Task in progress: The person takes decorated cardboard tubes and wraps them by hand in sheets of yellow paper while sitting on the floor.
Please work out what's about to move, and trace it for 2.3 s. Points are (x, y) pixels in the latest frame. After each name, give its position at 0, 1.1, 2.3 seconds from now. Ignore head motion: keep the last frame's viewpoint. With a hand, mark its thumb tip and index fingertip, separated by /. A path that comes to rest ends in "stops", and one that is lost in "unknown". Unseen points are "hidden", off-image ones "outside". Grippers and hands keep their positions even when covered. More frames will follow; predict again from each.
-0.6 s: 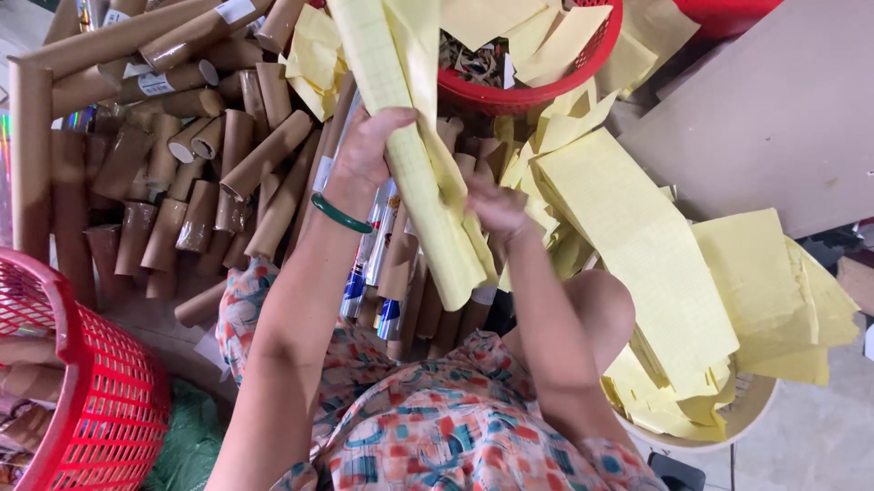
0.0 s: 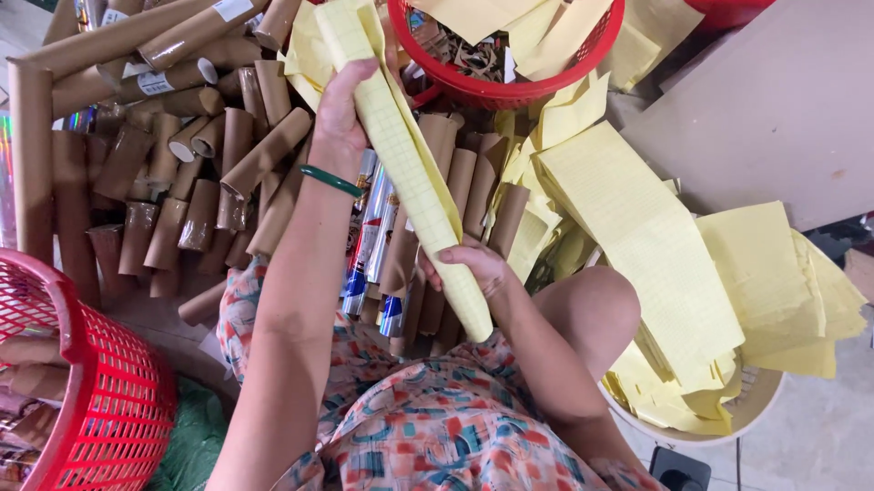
tube wrapped in yellow paper: (403, 161) (375, 137) (324, 137)
left hand: (370, 57)/(385, 49) (379, 111)/(379, 116) (350, 130)/(337, 127)
right hand: (444, 253)/(417, 243) (459, 209)/(469, 202) (416, 206)/(434, 182)

